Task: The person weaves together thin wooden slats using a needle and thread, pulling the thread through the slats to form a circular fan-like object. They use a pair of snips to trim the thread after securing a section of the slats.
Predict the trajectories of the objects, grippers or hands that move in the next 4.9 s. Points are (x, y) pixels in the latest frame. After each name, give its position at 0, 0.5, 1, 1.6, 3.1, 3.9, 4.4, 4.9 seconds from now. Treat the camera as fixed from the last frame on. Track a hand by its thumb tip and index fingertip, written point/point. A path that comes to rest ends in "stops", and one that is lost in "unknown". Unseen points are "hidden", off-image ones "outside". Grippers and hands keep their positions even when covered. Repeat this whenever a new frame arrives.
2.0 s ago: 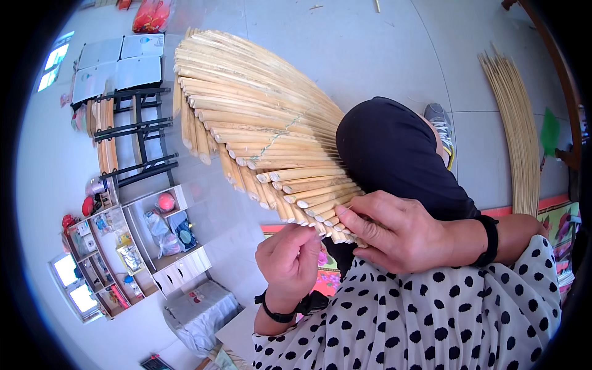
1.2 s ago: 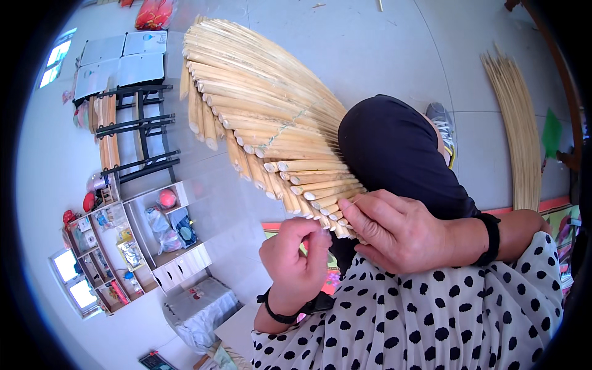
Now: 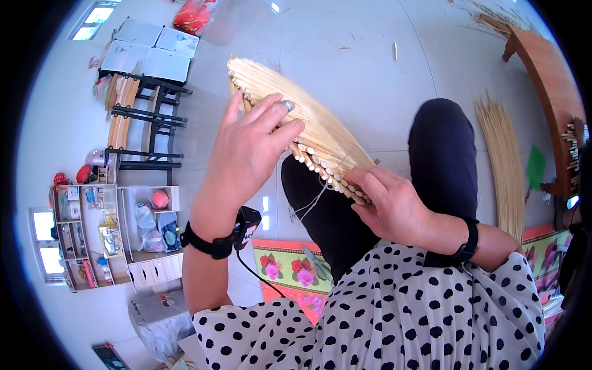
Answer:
round woven slat disc: (307, 131) (311, 111) (291, 90) (280, 79) (378, 116) (385, 92) (347, 118) (335, 124)
dark red-handled pliers: hidden hidden hidden hidden hidden (351, 274) (346, 272) (278, 217)
left hand: (273, 144)/(296, 117) (240, 136)/(235, 122) (246, 93)/(233, 86) (235, 106)/(224, 103) (322, 230)/(313, 196) (334, 269)/(329, 272) (358, 271)/(347, 267) (274, 216)/(279, 208)
right hand: (361, 205)/(352, 179) (368, 125)/(355, 105) (304, 51)/(323, 46) outside (400, 54)/(426, 67) (417, 28)/(424, 32) (386, 83)/(406, 92) (382, 113)/(395, 113)

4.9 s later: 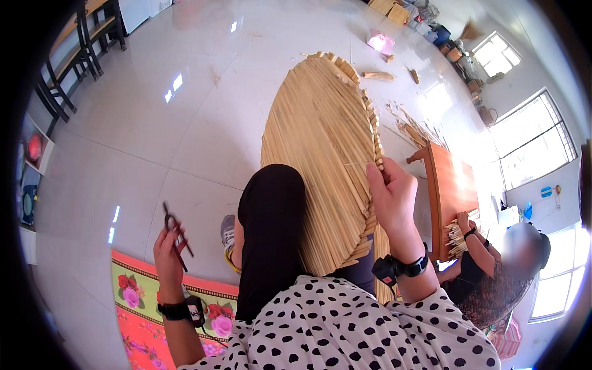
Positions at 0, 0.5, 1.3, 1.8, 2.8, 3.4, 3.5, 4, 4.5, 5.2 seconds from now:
round woven slat disc: (321, 157) (323, 147) (326, 143) (325, 151) (333, 145) (333, 145) (333, 145) (330, 145) (330, 137) (337, 141)
dark red-handled pliers: (176, 233) (337, 184) (351, 186) (252, 181) (204, 294) hidden hidden hidden hidden hidden
needle with white thread: (354, 164) (354, 164) (368, 166) (271, 152) (316, 251) (328, 214) (350, 207) (272, 169) (356, 165) (282, 196)
left hand: (170, 230)/(176, 223) (337, 215)/(330, 208) (353, 212)/(348, 200) (264, 204)/(259, 209) (212, 301)/(207, 300) (303, 234)/(306, 201) (335, 229)/(345, 208) (168, 165)/(174, 155) (348, 171)/(346, 162) (254, 197)/(257, 197)
right hand: (370, 166)/(373, 169) (371, 167)/(373, 169) (370, 169)/(374, 170) (370, 165)/(380, 172) (345, 248)/(337, 243) (347, 222)/(347, 215) (346, 223)/(345, 216) (377, 170)/(383, 162) (363, 170)/(377, 163) (360, 173)/(376, 166)

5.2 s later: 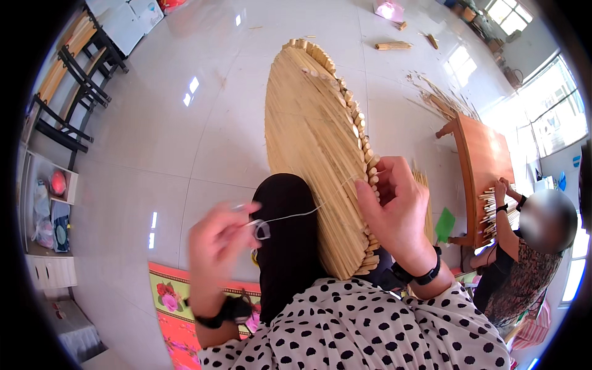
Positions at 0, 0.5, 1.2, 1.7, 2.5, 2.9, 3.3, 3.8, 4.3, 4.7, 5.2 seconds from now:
round woven slat disc: (319, 153) (315, 145) (308, 147) (301, 143) (299, 139) (290, 139) (296, 144) (294, 143) (298, 144) (305, 158) (308, 174)
needle with white thread: (264, 225) (345, 187) (224, 215) (339, 186) (340, 189) (347, 200) (340, 190) (345, 199) (348, 191) (289, 216) (276, 230)
left hand: (241, 225)/(243, 225) (338, 197)/(331, 187) (89, 229)/(92, 229) (348, 198)/(338, 183) (327, 175)/(332, 196) (338, 191)/(338, 207) (328, 177)/(335, 198) (338, 189)/(336, 203) (349, 210)/(346, 215) (277, 236)/(279, 224) (229, 244)/(230, 239)
right hand: (357, 182)/(377, 171) (358, 187)/(378, 164) (360, 181)/(376, 172) (358, 185)/(374, 173) (359, 180)/(380, 192) (356, 164)/(381, 179) (365, 167)/(381, 172) (360, 191)/(376, 196) (360, 186)/(375, 191) (362, 186)/(375, 182) (362, 180)/(377, 185)

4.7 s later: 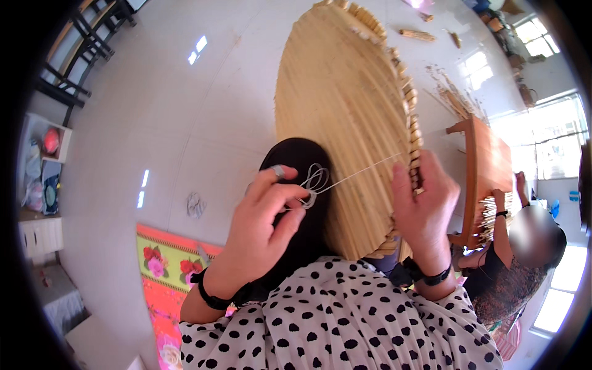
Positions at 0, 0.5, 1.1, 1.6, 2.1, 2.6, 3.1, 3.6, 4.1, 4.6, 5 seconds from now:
round woven slat disc: (348, 125) (349, 140) (347, 138) (345, 138) (341, 142) (342, 134) (346, 132) (340, 134) stops
needle with white thread: (314, 186) (287, 199) (272, 201) (269, 198) (268, 192) (297, 181) (307, 183) (303, 181) (298, 182) (295, 183) (274, 183)
left hand: (297, 207)/(302, 194) (234, 209)/(235, 203) (234, 207)/(234, 195) (200, 203)/(209, 199) (194, 203)/(198, 195) (252, 182)/(257, 185) (265, 188)/(269, 192) (263, 184)/(269, 188) (263, 181)/(269, 185) (231, 174)/(234, 171) (120, 210)/(118, 205)
right hand: (397, 166)/(412, 166) (399, 161)/(414, 169) (400, 161)/(414, 165) (402, 159)/(413, 160) (407, 154)/(417, 161) (423, 154)/(429, 148) (431, 155)/(434, 147) (424, 155)/(428, 152) stops

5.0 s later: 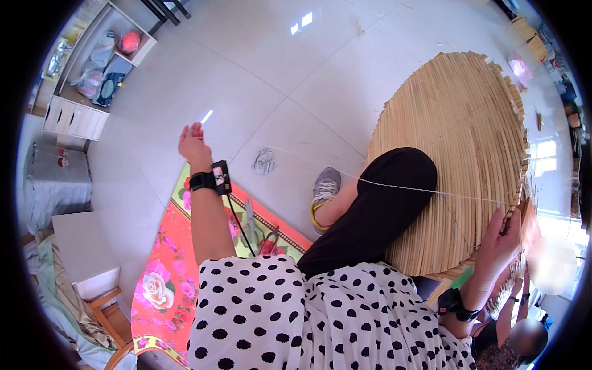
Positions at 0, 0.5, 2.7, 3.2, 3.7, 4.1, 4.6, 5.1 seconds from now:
round woven slat disc: (451, 165) (459, 168) (475, 166) (472, 163) (467, 160) (469, 158) (472, 154) (472, 154)
needle with white thread: (352, 177) (379, 185) hidden hidden hidden (487, 206) stops
left hand: (186, 130)/(186, 125) (276, 147)/(301, 135) unknown
right hand: (502, 210)/(505, 210) (497, 205)/(500, 214) (490, 209)/(496, 219) (488, 209)/(494, 214) (486, 210)/(493, 213) (488, 215)/(494, 216) stops

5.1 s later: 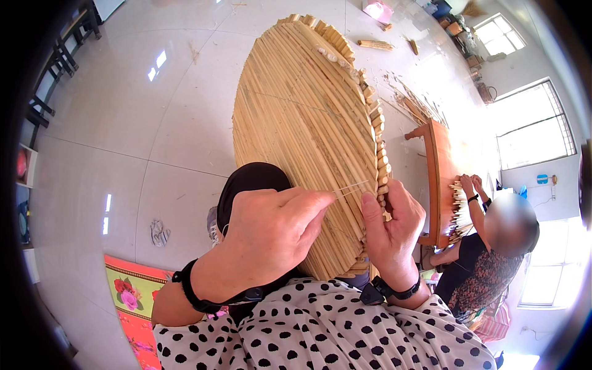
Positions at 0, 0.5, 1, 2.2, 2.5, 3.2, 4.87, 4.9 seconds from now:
round woven slat disc: (309, 139) (311, 137) (313, 136) (281, 139) (276, 140) (276, 141) (269, 138) (269, 139)
needle with white thread: (349, 190) (350, 189) (349, 188) (239, 235) (243, 235) (238, 234) (250, 243) (251, 242)
left hand: (316, 207)/(329, 197) (317, 207)/(330, 198) (311, 206)/(324, 198) (215, 246)/(235, 228) (218, 249)/(242, 227) (224, 239)/(232, 232) (239, 237)/(242, 235) (240, 235)/(242, 235)

